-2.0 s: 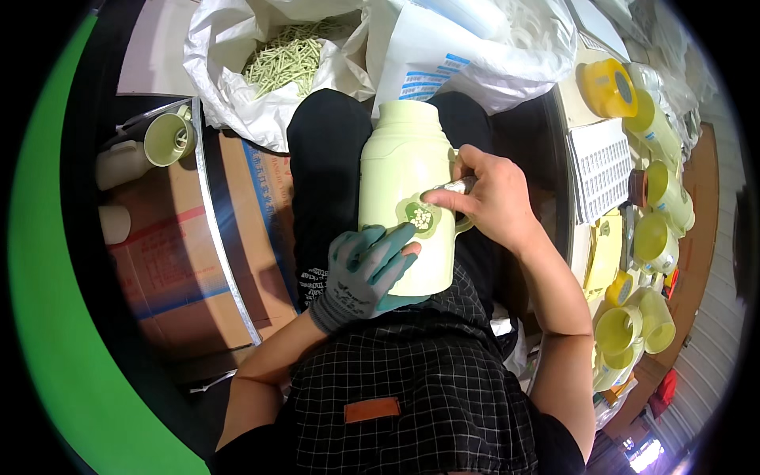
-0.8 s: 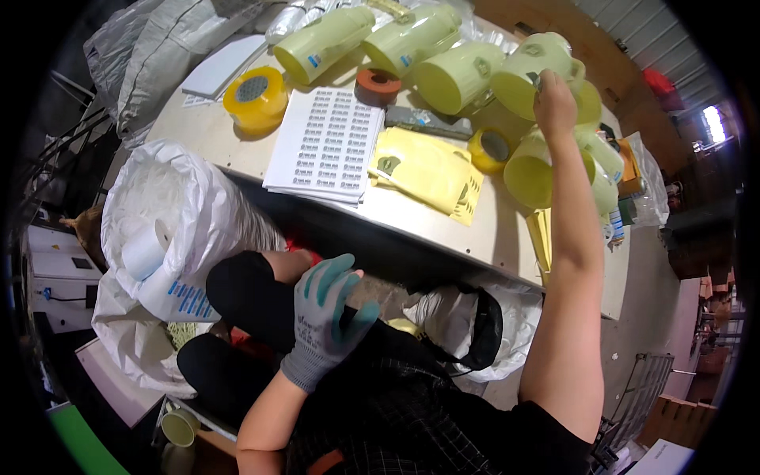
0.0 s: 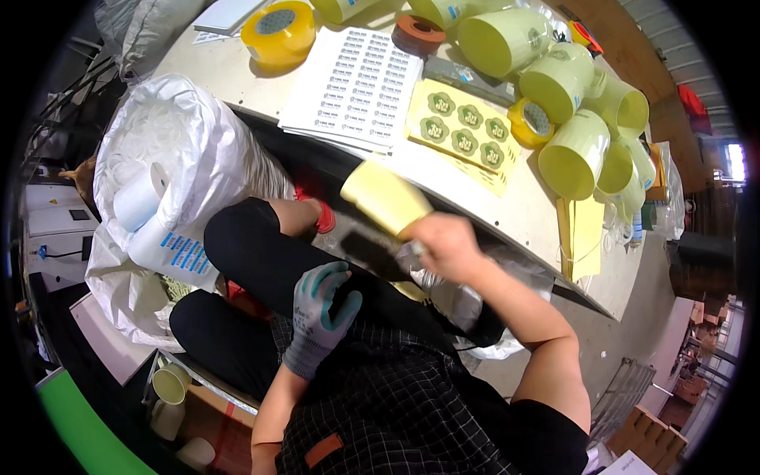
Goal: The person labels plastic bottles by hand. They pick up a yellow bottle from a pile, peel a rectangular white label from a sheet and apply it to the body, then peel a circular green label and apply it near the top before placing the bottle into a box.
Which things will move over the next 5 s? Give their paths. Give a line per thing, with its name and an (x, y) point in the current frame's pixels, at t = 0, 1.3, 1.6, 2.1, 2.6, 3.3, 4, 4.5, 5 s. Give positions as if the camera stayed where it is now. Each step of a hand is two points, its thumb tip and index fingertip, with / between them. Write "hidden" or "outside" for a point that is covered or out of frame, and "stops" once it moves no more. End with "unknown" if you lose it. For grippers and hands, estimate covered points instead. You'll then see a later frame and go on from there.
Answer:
pale yellow plastic jug: (165, 416) (165, 416) (165, 416) (165, 416) (178, 424) (159, 392) (227, 342) (228, 344) (133, 357)
pale yellow plastic jug: (185, 452) (185, 452) (184, 442) (219, 462) (228, 412) stops
pale yellow plastic sprue: hidden hidden hidden hidden hidden (201, 401) (220, 332) (257, 345) hidden
left hand: (353, 296)/(349, 273) (206, 409)/(204, 425) (196, 440)/(181, 450) (209, 430)/(204, 448) (187, 421)/(181, 420) (184, 423)/(170, 418) (217, 352)/(182, 322) (266, 355)/(248, 349) (166, 350)/(125, 386)
right hand: (419, 242)/(405, 233) (284, 266)/(278, 225) (262, 273)/(251, 253) (252, 275)/(252, 258) (261, 271)/(262, 256) (239, 376)/(177, 310) (255, 366)/(199, 318) (242, 362)/(208, 334) (158, 311)/(125, 307)

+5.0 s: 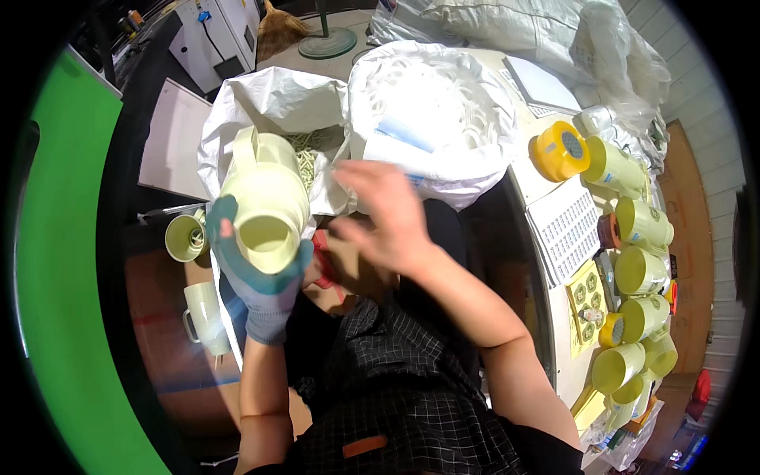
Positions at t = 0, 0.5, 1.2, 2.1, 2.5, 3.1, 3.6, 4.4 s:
pale yellow plastic jug: (266, 202) (384, 299) stops
roll of blue barcode labels: (410, 125) (419, 123) (349, 178) (342, 193) (323, 171) (404, 86) (393, 108) (390, 113)
left hand: (308, 239)/(229, 212) (358, 229)/(345, 186) (347, 195)/(326, 152) (314, 204)/(328, 176) (293, 181)/(304, 150) (365, 126)/(356, 116) (351, 177)/(348, 157) (404, 334)/(390, 297)
right hand: (351, 209)/(350, 171) (439, 135)/(445, 115) (372, 145)/(370, 104) (455, 124)/(442, 107) (485, 132)/(451, 97) (412, 113)/(419, 76) (404, 132)/(415, 95) (416, 265)/(428, 256)

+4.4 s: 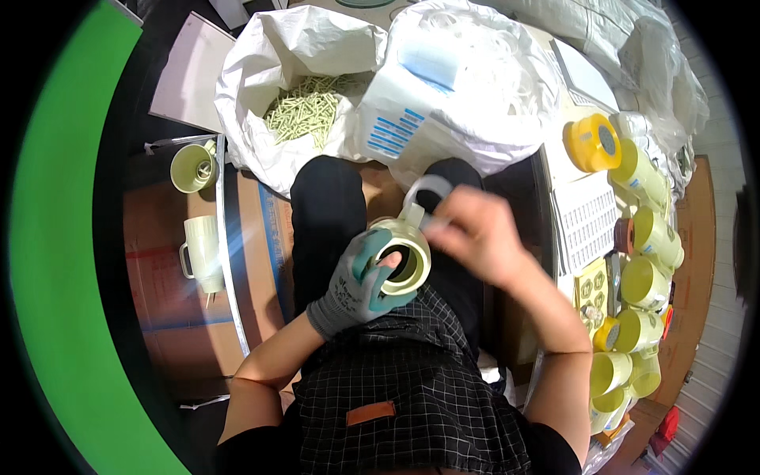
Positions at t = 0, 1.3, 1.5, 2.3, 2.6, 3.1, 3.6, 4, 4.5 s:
pale yellow plastic jug: (397, 253) (398, 251) (396, 252) (396, 251) (396, 251) (396, 251) (399, 260) (410, 259) (411, 264)
translucent white plastic ring: (429, 202) (401, 253) (397, 254) hidden hidden hidden hidden hidden hidden
blue and white barcode sticker: hidden hidden hidden (418, 122) (418, 122) (416, 119) (388, 180) (363, 237) (361, 249)
left hand: (411, 292)/(405, 250) (388, 252)/(385, 243) (384, 252)/(385, 241) (372, 122)/(361, 92) (373, 120)/(360, 85) (408, 111)/(410, 95) (410, 267)/(408, 252) (356, 253)/(355, 245) (348, 254)/(345, 249)
right hand: (438, 220)/(452, 213) (402, 296)/(413, 280) (402, 297)/(412, 281) (407, 134)/(406, 116) (408, 133)/(407, 114) (415, 133)/(416, 114) (460, 284)/(450, 272) (434, 338)/(473, 280) (438, 331)/(469, 300)

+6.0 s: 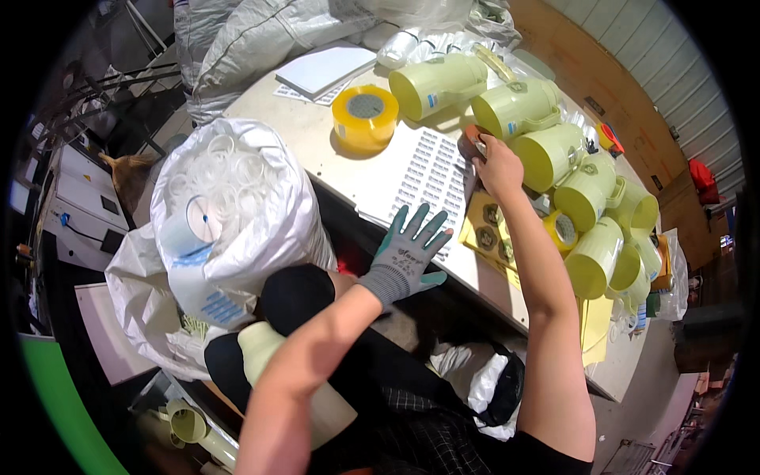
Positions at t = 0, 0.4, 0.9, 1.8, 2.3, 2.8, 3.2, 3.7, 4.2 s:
pale yellow plastic jug: (291, 380) (291, 380) (291, 380) (291, 380) (311, 381) (324, 372) (317, 374) (310, 377) (308, 379)
small knife with wrapped handle: (481, 148) (419, 122) (460, 146) (415, 150) (304, 355) (306, 366) (302, 368) (303, 369) (308, 363)
reddish-brown tape roll: (473, 140) (411, 115) stops
small rectangular logo label: hidden hidden hidden (403, 139) (300, 361) (301, 382) (300, 381) (300, 384) hidden
left hand: (442, 278)/(445, 231) (442, 275)/(445, 233) (447, 273)/(450, 229) (444, 270)/(445, 232) (323, 415)/(304, 409) (350, 408)/(324, 403) (342, 406)/(309, 402) (342, 408)/(307, 404) (318, 407)/(301, 399)
right hand: (484, 162)/(486, 145) (425, 138)/(421, 115) (460, 133)/(468, 143) (407, 142)/(426, 157) (303, 355)/(324, 351) (299, 379)/(326, 363) (297, 382)/(323, 362) (301, 381)/(322, 363) (302, 371)/(326, 342)

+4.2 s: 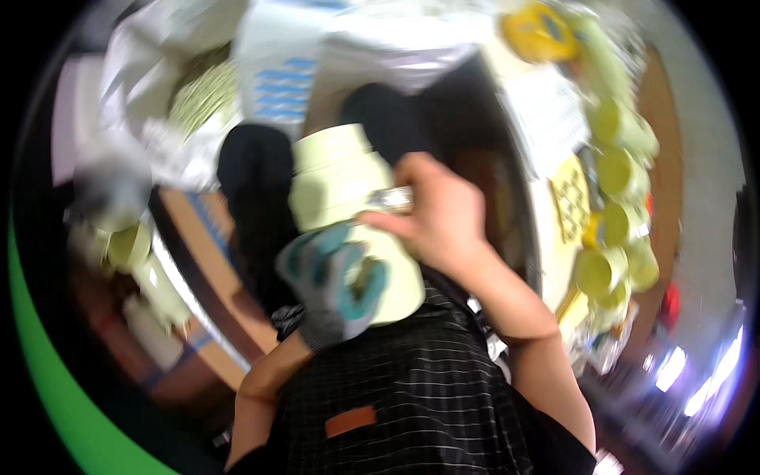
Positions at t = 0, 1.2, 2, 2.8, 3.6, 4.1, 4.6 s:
pale yellow plastic jug: (353, 220) (360, 240) stops
small knife with wrapped handle: (392, 198) (555, 204) (568, 211) (572, 199) (572, 191) (579, 197) (557, 205)
left hand: (361, 261)/(355, 243) (547, 190)/(555, 174) (539, 198)/(558, 168) (531, 201)/(550, 189) (528, 210)/(550, 194) stops
right hand: (369, 205)/(410, 185) (562, 201)/(566, 209) (566, 203)/(570, 220) (574, 192)/(577, 205) (568, 182)/(577, 195) (576, 191)/(579, 197) (554, 204)/(562, 203)

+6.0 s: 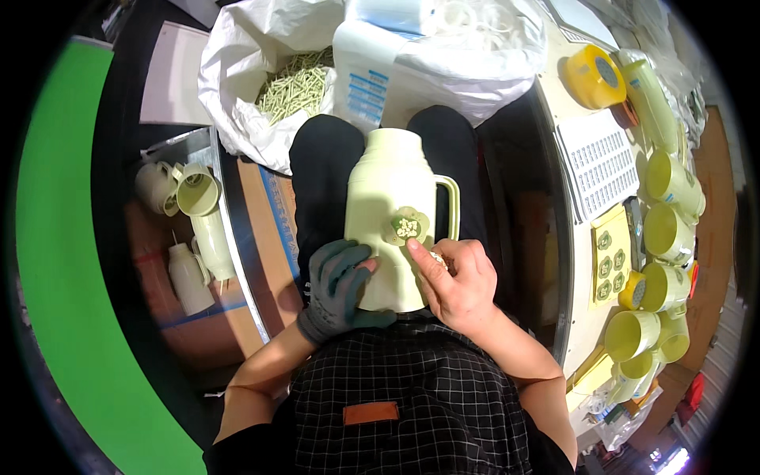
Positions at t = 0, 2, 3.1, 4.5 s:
pale yellow plastic jug: (392, 220) (687, 199) (701, 150) (701, 150)
pale yellow plastic jug: (197, 191) (197, 191) (329, 245) (381, 204)
small knife with wrapped handle: (437, 259) hidden (615, 230) (615, 230)
pale yellow plastic sprue: hidden hidden (310, 318) (360, 236)
left hand: (397, 312)/(372, 261) (252, 202)/(229, 204) (363, 174)/(373, 148) (392, 229)/(361, 205)
right hand: (427, 264)/(413, 239) (678, 161)/(683, 173) (351, 324)/(372, 244) (349, 210)/(367, 159)

